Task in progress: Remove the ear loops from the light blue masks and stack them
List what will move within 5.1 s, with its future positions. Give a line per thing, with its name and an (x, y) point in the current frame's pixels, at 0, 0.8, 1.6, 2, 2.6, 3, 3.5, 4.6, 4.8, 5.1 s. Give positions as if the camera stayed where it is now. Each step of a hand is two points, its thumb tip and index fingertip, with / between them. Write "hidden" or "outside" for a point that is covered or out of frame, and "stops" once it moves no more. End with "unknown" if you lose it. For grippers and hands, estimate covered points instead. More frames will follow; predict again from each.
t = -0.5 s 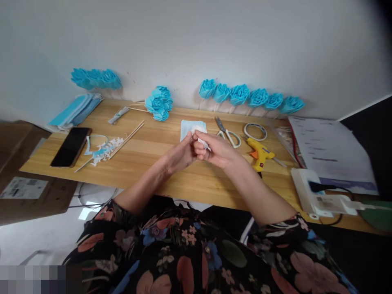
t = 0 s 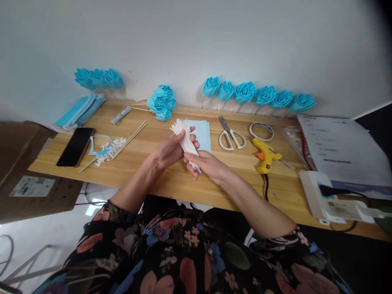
bundle of white ear loops: (187, 143) (97, 100) (108, 112) (109, 110) (113, 105) (107, 113) stops
banded bundle of white nose wires: (121, 115) (121, 115) (121, 115) (121, 115) (121, 115) (123, 111) (111, 121) (131, 101) stops
left hand: (188, 129)/(195, 128) (102, 107)/(97, 110) (118, 110)/(108, 110) (110, 118)/(105, 117) (114, 105)/(107, 98) (124, 118)/(120, 117) (111, 124)/(106, 125) (134, 102)/(133, 99) stops
right hand: (180, 152)/(185, 162) (194, 154)/(189, 152) (195, 154)/(190, 154) (195, 154)/(190, 154) (196, 153)/(191, 153) (197, 152)/(191, 153) (203, 146)/(198, 145) (204, 142)/(200, 143) (203, 142)/(200, 143) (208, 137)/(203, 141)

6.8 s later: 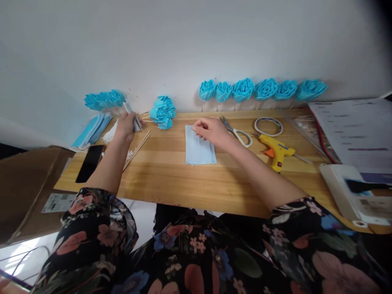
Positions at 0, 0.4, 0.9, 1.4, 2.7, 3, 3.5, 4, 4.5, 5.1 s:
banded bundle of white nose wires: (132, 116) (155, 133) (188, 132) (205, 143) (175, 151) stops
few loose white nose wires: hidden hidden (196, 120) hidden (179, 140) stops
left hand: (137, 113)/(135, 114) (160, 133)/(158, 138) (189, 134)/(190, 139) (203, 146)/(201, 150) (163, 138)/(163, 142) (114, 144)/(112, 149) (104, 149)/(106, 147) (123, 130)/(122, 120) (140, 112)/(143, 109) (150, 111)/(151, 110)
right hand: (192, 129)/(193, 132) (208, 140)/(204, 141) (232, 140)/(237, 134) (236, 143)/(238, 135) (204, 150)/(192, 143) (207, 145)/(199, 137) (209, 146)/(203, 140) (209, 147)/(203, 143) (194, 127)/(189, 125) (205, 144)/(200, 142)

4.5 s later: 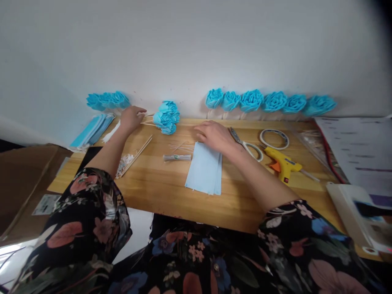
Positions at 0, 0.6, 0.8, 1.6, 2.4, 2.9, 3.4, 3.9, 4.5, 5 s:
few loose white nose wires: (181, 147) (181, 147) (181, 147) (181, 147) (181, 147) (181, 147) (183, 145) (178, 134) (183, 134) (179, 138)
left hand: (143, 114)/(146, 111) (153, 114)/(154, 113) (152, 113)/(153, 112) (151, 116)/(152, 114) (172, 149)/(172, 151) (174, 155)/(177, 152) (175, 146)/(176, 144) (172, 141)/(172, 142) (174, 139)/(176, 139) (177, 139)/(177, 142)
right hand: (198, 134)/(193, 132) (208, 153)/(204, 150) (211, 153)/(205, 150) (211, 152)/(207, 150) (215, 147)/(211, 146) (207, 157)/(204, 145) (208, 154)/(205, 145) (210, 151)/(205, 144) (197, 143)/(192, 135) (184, 141)/(185, 145)

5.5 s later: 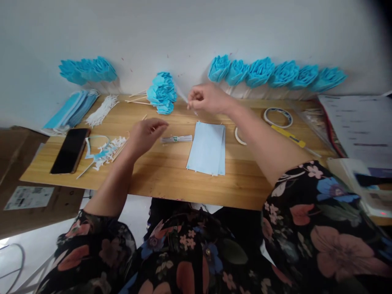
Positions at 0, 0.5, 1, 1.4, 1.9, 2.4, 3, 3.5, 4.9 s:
banded bundle of white nose wires: (177, 139) (178, 148) (176, 149) (176, 149) (176, 149) (176, 149) (176, 149) (176, 149) (186, 142)
few loose white nose wires: (186, 99) (185, 119) (184, 112) (182, 116) (175, 124) (177, 129) (177, 129) (174, 131) (169, 131)
left hand: (165, 126)/(167, 128) (174, 144)/(176, 139) (187, 119)/(190, 120) (180, 119)/(179, 125) (168, 127)/(168, 131) (168, 131)/(169, 133) (170, 131)/(170, 132) (170, 132)/(171, 132) (191, 145)/(194, 148)
right hand: (188, 107)/(188, 108) (184, 125)/(186, 126) (180, 132)/(180, 135) (180, 109)/(184, 107) (182, 119)/(180, 117) (217, 148)/(218, 145) (210, 144)/(209, 142) (196, 149)/(192, 143) (189, 139)/(187, 142)

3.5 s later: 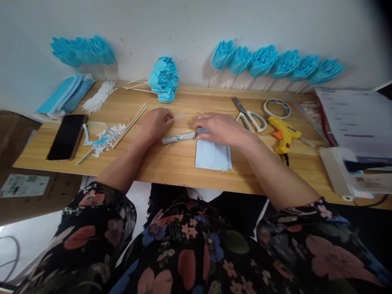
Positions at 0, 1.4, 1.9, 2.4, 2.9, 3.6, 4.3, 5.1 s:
banded bundle of white nose wires: (179, 137) (188, 129) (190, 120) (192, 117) (193, 117) (194, 117) (194, 118) (193, 111)
left hand: (171, 120)/(172, 121) (194, 131)/(196, 136) (190, 122)/(192, 128) (186, 125)/(185, 124) (189, 124)/(191, 129) (193, 124)/(195, 128) (192, 124)/(192, 127) (191, 117)/(191, 126)
right hand: (197, 137)/(193, 132) (192, 126)/(190, 129) (192, 127)/(188, 132) (213, 105)/(209, 108) (197, 119)/(195, 121) (198, 119)/(196, 123) (200, 121)/(198, 122) (203, 115)/(203, 113)

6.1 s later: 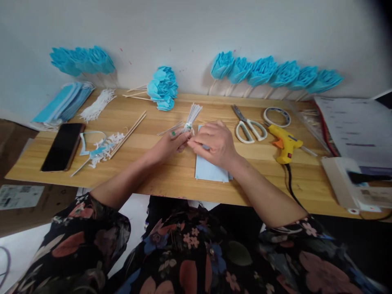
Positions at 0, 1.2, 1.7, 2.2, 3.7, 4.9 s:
banded bundle of white nose wires: (188, 127) (187, 123) (192, 129) (191, 130) (192, 130) (197, 130)
left hand: (196, 132)/(185, 142) (192, 129)/(188, 139) (199, 133)/(190, 145) (200, 135)/(186, 147) (189, 136)/(185, 138) (187, 137)/(188, 134)
right hand: (192, 137)/(194, 144) (198, 127)/(200, 135) (197, 129)/(193, 133) (198, 131)/(195, 137) (200, 135)/(198, 137) (198, 129)/(205, 136)

